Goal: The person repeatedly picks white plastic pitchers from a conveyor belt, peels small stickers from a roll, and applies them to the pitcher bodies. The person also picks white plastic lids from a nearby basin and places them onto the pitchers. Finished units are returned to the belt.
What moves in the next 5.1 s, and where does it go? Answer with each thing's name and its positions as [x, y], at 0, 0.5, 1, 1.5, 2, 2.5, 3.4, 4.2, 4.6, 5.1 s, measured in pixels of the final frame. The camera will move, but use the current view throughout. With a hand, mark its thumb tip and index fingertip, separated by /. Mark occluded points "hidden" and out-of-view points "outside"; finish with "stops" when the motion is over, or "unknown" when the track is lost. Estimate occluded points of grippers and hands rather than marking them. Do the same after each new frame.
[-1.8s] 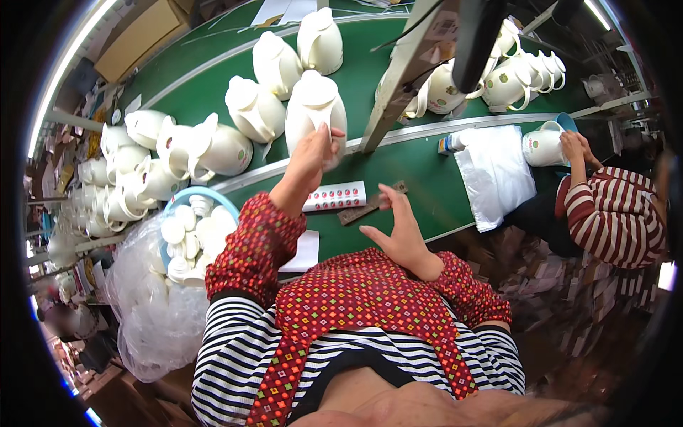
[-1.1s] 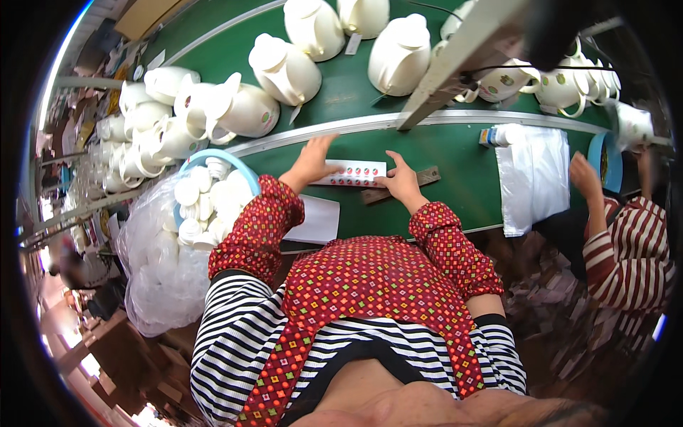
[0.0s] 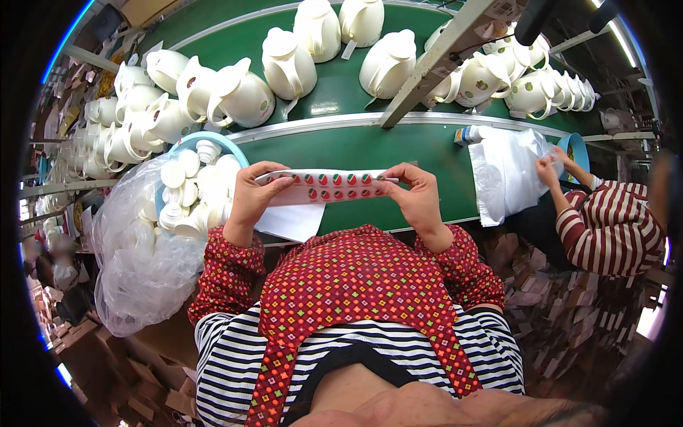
sticker sheet with red and green stickers: [329, 186] [323, 196] [326, 190] [327, 187] [320, 190] [312, 171] [287, 136] stops
white lidded pitcher: [362, 20] [362, 20] [362, 20] [362, 20] [362, 20] [362, 20] [370, 8] [321, 193] [321, 204] [322, 204]
left hand: [290, 180]/[289, 172] [281, 184]/[281, 181] [285, 183]/[285, 179] [285, 179]/[285, 177] [290, 183]/[290, 182] [293, 168]/[286, 164] [366, 6]/[367, 10] [316, 129]/[334, 125] [323, 137]/[337, 129] [327, 133]/[342, 129]
right hand: [376, 189]/[379, 177] [379, 198]/[375, 190] [368, 184]/[376, 135] [374, 182]/[382, 139] [361, 184]/[361, 130] [374, 174]/[390, 125] [411, 213]/[434, 181] [356, 235]/[367, 164] [337, 241]/[320, 190] [336, 234]/[315, 191]

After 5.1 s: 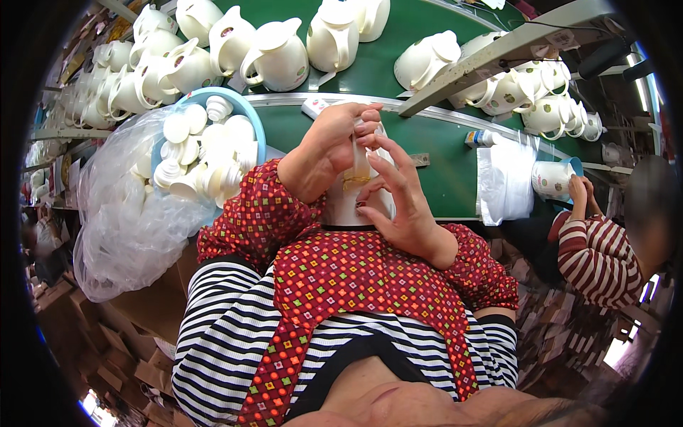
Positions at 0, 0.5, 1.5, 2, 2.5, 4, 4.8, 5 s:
white lidded pitcher: [355, 176] [374, 137] [400, 53] stops
white lidded pitcher: [370, 16] [370, 16] outside outside [378, 101] outside [405, 10] [405, 10]
white pitcher with leaf print: [332, 37] [332, 37] [332, 37] [332, 37] [332, 37] [332, 37] [332, 37] [350, 29]
left hand: [369, 106]/[383, 105] [374, 100]/[391, 100] [375, 8]/[357, 4] outside [375, 43]/[392, 43] outside [392, 4]/outside [348, 45]/[332, 39]
right hand: [365, 209]/[366, 158] [363, 210]/[402, 137] [405, 178]/[440, 132] [438, 182]/[449, 175] [402, 177]/[424, 115] [418, 187]/[458, 149] [434, 174]/[452, 151] [428, 176]/[441, 153]

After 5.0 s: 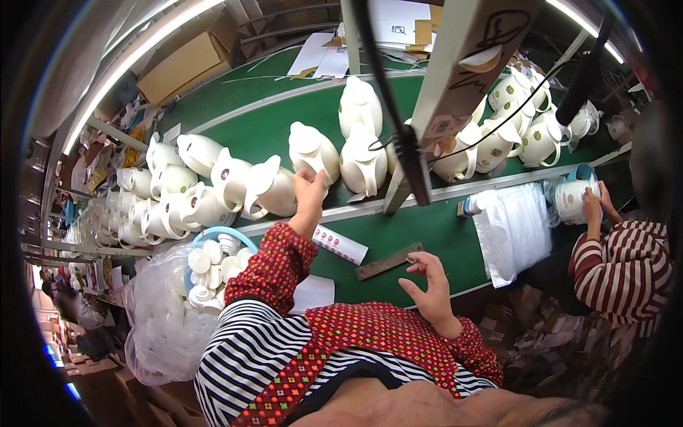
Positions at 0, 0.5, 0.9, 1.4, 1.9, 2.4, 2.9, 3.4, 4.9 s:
white pitcher with leaf print: [314, 155] [300, 152] [311, 264] [308, 287] [303, 288] [305, 283] [275, 261] [297, 263] [306, 257]
white plastic screw lid: [305, 140] [292, 110] [319, 175] [318, 199] [315, 206] [314, 204] [315, 199] [327, 193] [334, 244]
left hand: [321, 166]/[308, 161] [300, 147]/[310, 147] [306, 216]/[326, 208] [313, 239]/[329, 230] [308, 234]/[323, 226] [299, 233]/[315, 225] [281, 271]/[295, 279] [312, 286]/[312, 282] [339, 273]/[330, 270]
right hand: [401, 282]/[410, 257] [388, 284]/[390, 271] [329, 343]/[319, 324] [347, 323]/[345, 312] [346, 311]/[341, 302] [339, 301]/[354, 262] [333, 223]/[330, 195] [329, 201]/[334, 179] [340, 260]/[347, 228]

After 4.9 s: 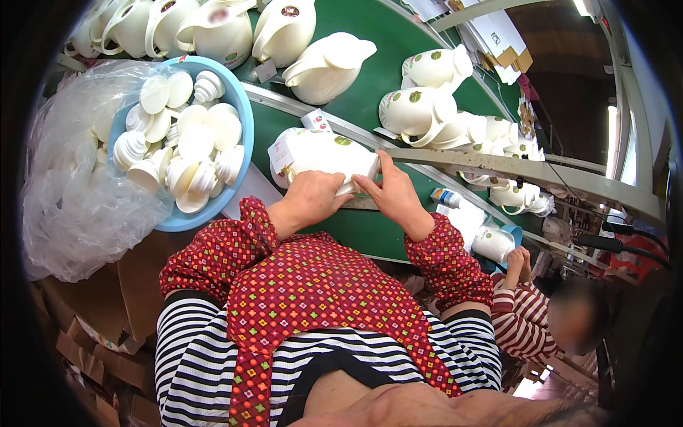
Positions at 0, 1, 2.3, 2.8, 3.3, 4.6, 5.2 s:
sticker sheet with red and green stickers: [317, 122] [317, 122] [317, 122] [317, 122] [317, 122] [369, 139] [392, 184]
white pitcher with leaf print: [321, 160] [321, 155] [398, 91] [403, 90] [417, 93] [442, 124] [442, 124]
white plastic screw lid: [372, 168] [370, 162] [430, 59] [437, 63] [455, 69] [467, 122] [467, 122]
blue basin of white lids: [181, 142] [181, 142] [181, 142] [178, 140] [171, 137] [197, 122] [197, 122]
left hand: [349, 197]/[336, 188] [347, 184]/[332, 176] [261, 226]/[258, 220] [212, 213]/[212, 205] [169, 212]/[174, 204] [335, 148]/[344, 124] [351, 175]/[341, 172]
right hand: [358, 185]/[376, 155] [357, 180]/[370, 139] [406, 55]/[429, 46] [415, 60]/[439, 53] [432, 61]/[451, 64] [354, 172]/[367, 157] [379, 188]/[381, 177]

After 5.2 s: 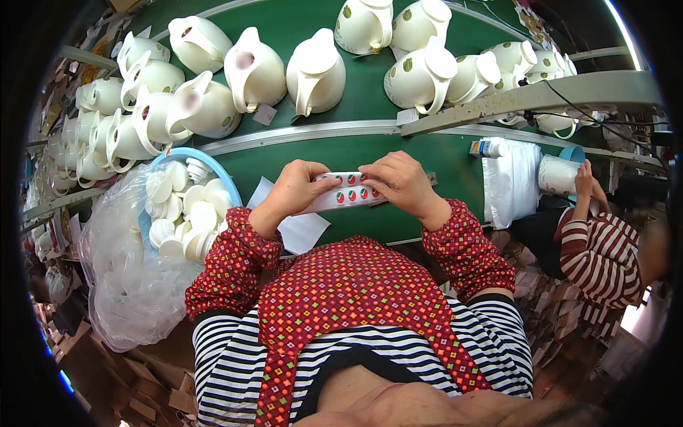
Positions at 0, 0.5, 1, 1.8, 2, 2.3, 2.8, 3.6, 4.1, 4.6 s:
sticker sheet with red and green stickers: [347, 190] [346, 195] [355, 197] [358, 205] [357, 204] [356, 204] [339, 183] [274, 216] stops
white lidded pitcher: [316, 74] [316, 74] [316, 74] [316, 74] [316, 74] [316, 74] [316, 74] [314, 110] [344, 210] [348, 215]
left hand: [336, 182]/[330, 181] [336, 180]/[333, 185] [336, 177]/[334, 188] [343, 186]/[343, 185] [341, 188]/[340, 186] [340, 183]/[337, 186] [319, 166]/[310, 156] [330, 85]/[333, 107] [336, 160]/[342, 167] [349, 161]/[355, 163]
right hand: [368, 183]/[365, 171] [362, 184]/[351, 161] [358, 188]/[350, 148] [360, 190]/[359, 144] [360, 188]/[358, 147] [360, 188]/[354, 160] [374, 189]/[382, 147] [410, 212]/[439, 163] [365, 268]/[361, 218] [360, 264]/[336, 232]

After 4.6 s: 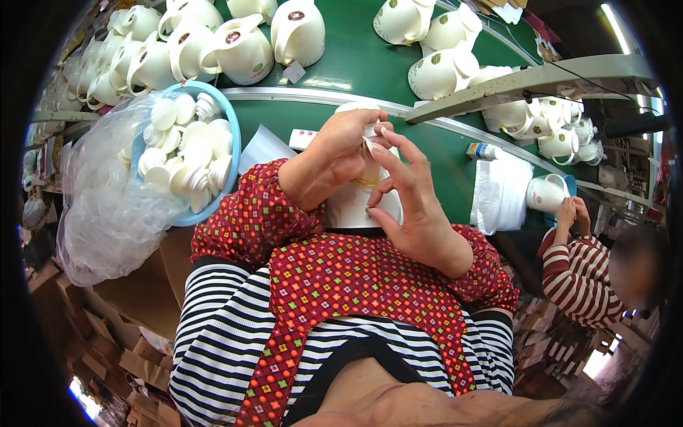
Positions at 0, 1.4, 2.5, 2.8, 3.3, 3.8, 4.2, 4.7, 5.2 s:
white lidded pitcher: [361, 173] [390, 44] [395, 47] stops
white pitcher without lid: [298, 32] [298, 32] [327, 171] [333, 178] [332, 180] [333, 179] [338, 169] [348, 38] [341, 32]
left hand: [380, 112]/[385, 117] [397, 65]/[385, 72] [340, 97]/[333, 103] [342, 101]/[339, 106] [346, 109]/[355, 108] [345, 109]/[354, 106] [346, 104]/[356, 101] [350, 46]/[364, 68] [247, 45]/[229, 32]
right hand: [375, 209]/[373, 149] [417, 195]/[451, 153] [359, 235]/[339, 166] [364, 223]/[366, 153] [352, 219]/[360, 145] [344, 213]/[349, 145] [337, 193]/[378, 123] [369, 188]/[413, 132] [394, 175]/[399, 158]

